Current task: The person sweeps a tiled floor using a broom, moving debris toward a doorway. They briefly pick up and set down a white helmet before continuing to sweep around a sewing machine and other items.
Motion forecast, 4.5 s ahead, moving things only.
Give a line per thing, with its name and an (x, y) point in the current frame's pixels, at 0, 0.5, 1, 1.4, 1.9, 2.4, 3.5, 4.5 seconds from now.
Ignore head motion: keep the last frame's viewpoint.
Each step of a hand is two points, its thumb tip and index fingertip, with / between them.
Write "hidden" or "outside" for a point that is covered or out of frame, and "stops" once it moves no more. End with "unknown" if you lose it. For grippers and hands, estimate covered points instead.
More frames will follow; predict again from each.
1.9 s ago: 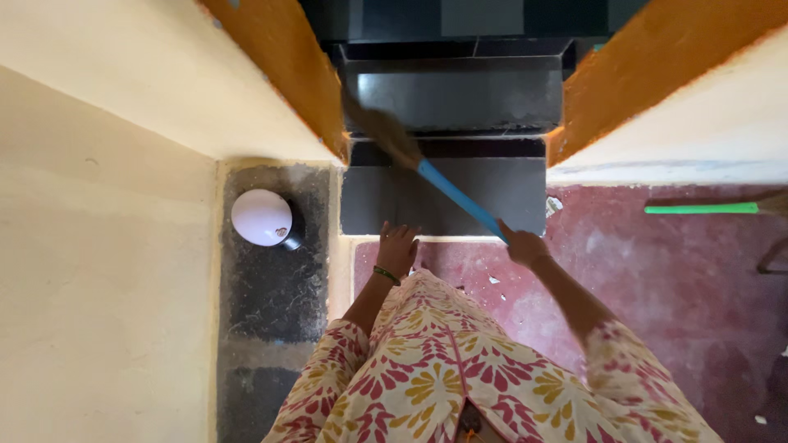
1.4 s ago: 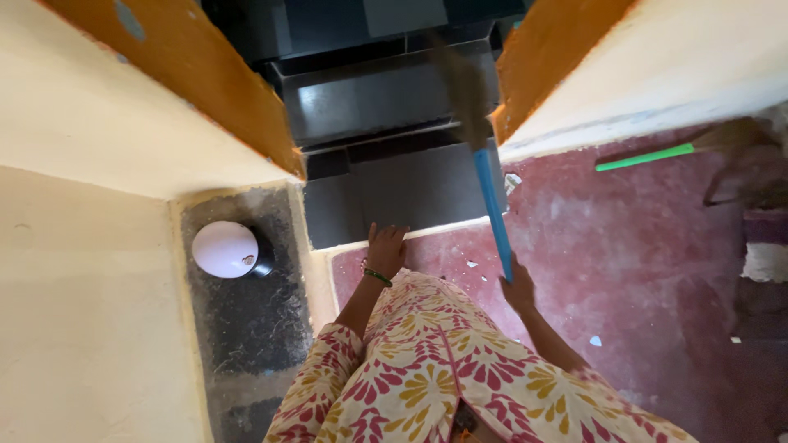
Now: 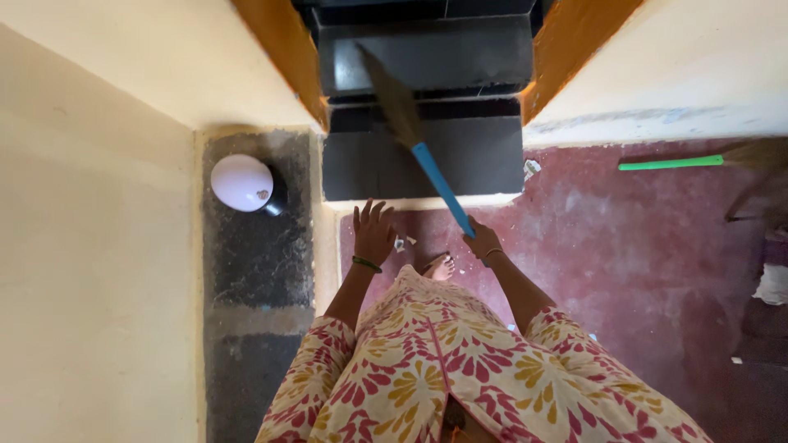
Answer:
grass broom with blue handle: (421, 153) (458, 206) (456, 246) (438, 243) (577, 197) (506, 201) (462, 168) (486, 185)
left hand: (390, 229)/(390, 209) (382, 280)/(380, 263) (396, 270)/(389, 253) (429, 270)/(421, 247) (509, 274)/(499, 250) (496, 262)/(482, 241) (491, 257)/(466, 248) (523, 244)/(503, 233)
right hand: (462, 235)/(468, 213) (491, 311)/(504, 285) (476, 323)/(487, 298) (507, 326)/(503, 295) (598, 279)/(606, 256) (578, 261)/(571, 234) (531, 194)/(514, 171) (565, 194)/(552, 172)

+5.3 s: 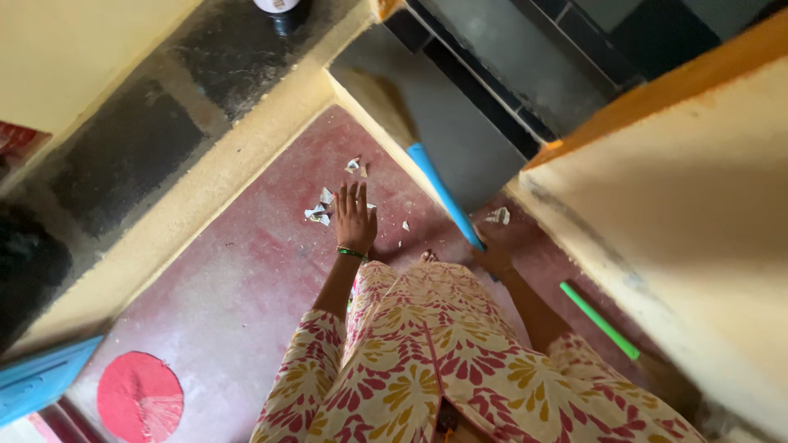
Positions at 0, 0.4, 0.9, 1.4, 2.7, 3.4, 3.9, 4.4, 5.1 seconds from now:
grass broom with blue handle: (417, 153) (461, 154) (395, 162) (506, 248) (400, 129) (481, 268) (474, 278) (452, 246) (439, 251)
left hand: (375, 208)/(362, 182) (391, 212)/(384, 184) (389, 210)/(383, 181) (418, 203)/(416, 173) (436, 204)/(431, 171) (413, 291)/(404, 260) (430, 319)/(425, 289) (437, 331)/(434, 301) (427, 310)/(421, 280)
right hand: (465, 245)/(468, 225) (463, 232)/(476, 211) (451, 237)/(454, 206) (502, 345)/(518, 326) (445, 198)/(452, 172) (475, 339)/(487, 323) (469, 372)/(481, 350) (485, 326)/(488, 316) (467, 335)/(465, 324)

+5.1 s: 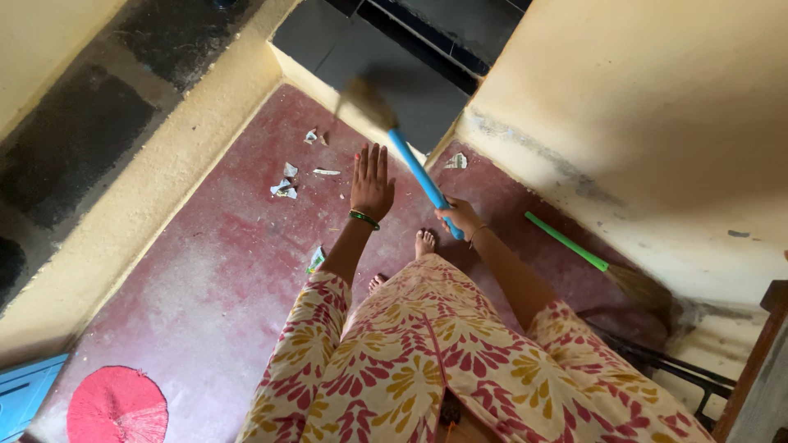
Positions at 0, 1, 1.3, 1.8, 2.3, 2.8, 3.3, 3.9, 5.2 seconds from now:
grass broom with blue handle: (395, 135) (411, 146) (391, 72) (361, 85) (362, 48) outside (267, 31) outside outside
left hand: (392, 179)/(380, 146) (418, 132)/(406, 101) (396, 129)/(378, 99) (376, 137)/(354, 113) (344, 142)/(317, 120) (313, 92)/(285, 67) (272, 97)/(242, 74) (259, 91)/(227, 71) (230, 50)/(191, 39)
right hand: (436, 212)/(433, 205) (456, 188)/(448, 172) (450, 142)/(446, 124) (430, 121)/(421, 99) (408, 94)/(405, 74) (395, 29)/(386, 3) (348, 75)/(340, 56) outside outside

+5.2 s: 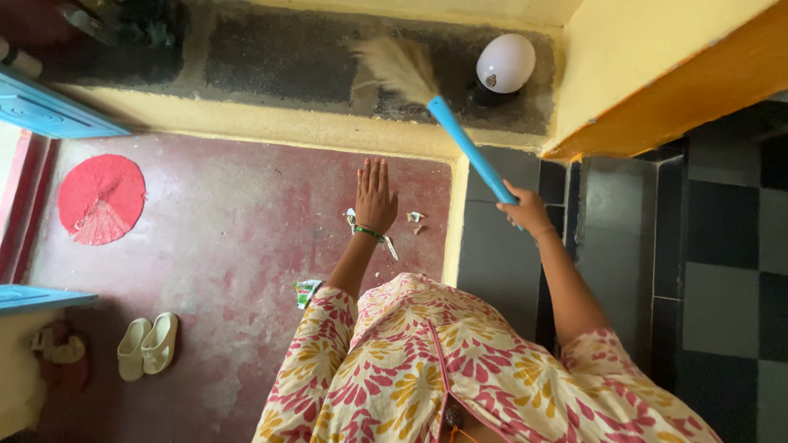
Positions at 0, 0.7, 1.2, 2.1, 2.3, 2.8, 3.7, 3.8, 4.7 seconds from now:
grass broom with blue handle: (438, 107) (411, 150) (469, 171) (533, 180) (504, 197) (473, 207) (427, 138) (423, 129) (423, 145)
left hand: (396, 192)/(382, 161) (402, 195)/(389, 164) (401, 202)/(390, 171) (456, 211)/(458, 180) (449, 211)/(449, 179) (450, 207)/(450, 174) (487, 137)/(489, 109) (495, 122)/(496, 95) (473, 86)/(481, 87)
right hand: (499, 204)/(503, 177) (469, 242)/(474, 217) (487, 275)/(502, 251) (521, 282)/(538, 265) (495, 308)/(512, 292) (488, 323)/(504, 301) (500, 234)/(501, 211) (498, 226)/(499, 202) (493, 216)/(497, 205)

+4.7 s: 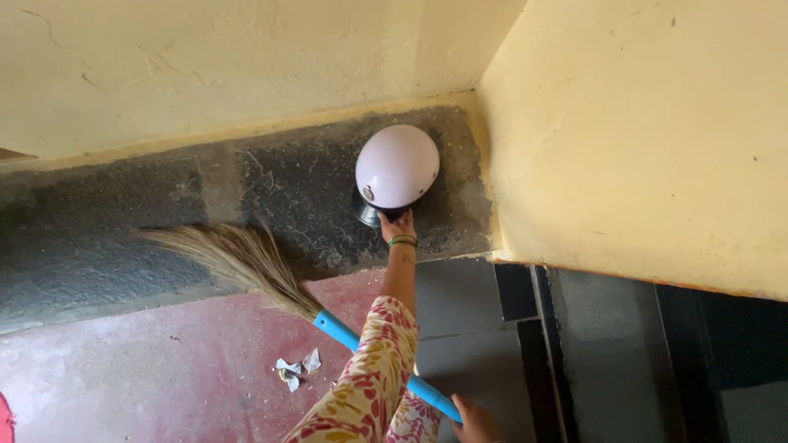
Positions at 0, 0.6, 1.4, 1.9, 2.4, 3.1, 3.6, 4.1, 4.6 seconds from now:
grass broom with blue handle: (325, 321) (339, 339) (391, 368) (484, 373) (400, 398) (498, 335) (408, 389) (443, 372) (325, 397)
white helmet with black visor: (396, 169) (373, 155) (291, 326) (255, 402) (254, 409) (275, 417) (282, 423) (257, 442) outside
left hand: (374, 208)/(387, 199) (363, 186)/(356, 179) (268, 344)/(265, 335) (257, 398)/(251, 386) (249, 400)/(244, 393) (263, 410)/(258, 398) (272, 410)/(269, 402) (244, 428)/(241, 416) outside/(236, 433)
right hand: (444, 414)/(447, 389) outside/(467, 423) outside outside outside outside outside outside outside

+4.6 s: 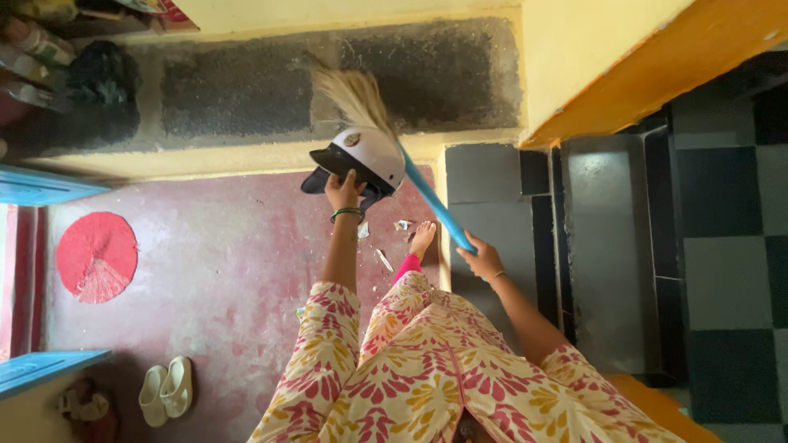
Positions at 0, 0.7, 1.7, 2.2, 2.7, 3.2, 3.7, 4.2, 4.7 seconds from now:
grass broom with blue handle: (403, 155) (425, 167) (468, 141) (431, 177) (407, 182) (497, 114) (517, 126) (437, 149) (424, 154)
white helmet with black visor: (362, 162) (377, 169) (394, 145) (394, 145) (426, 126) (429, 123) (433, 107) (442, 105) (471, 73)
left hand: (352, 167)/(349, 164) (366, 175)/(365, 172) (379, 157)/(378, 154) (379, 155)/(378, 153) (407, 134)/(406, 131) (410, 131)/(408, 127) (413, 117)/(412, 114) (420, 113)/(420, 112) (450, 90)/(447, 89)
right hand: (458, 250)/(464, 229) (461, 264)/(470, 249) (491, 254)/(505, 244) (461, 260)/(476, 253) (485, 277)/(489, 257) (493, 225)/(506, 213) (502, 247)/(520, 233) (492, 244)/(493, 228) (483, 256)/(484, 247)

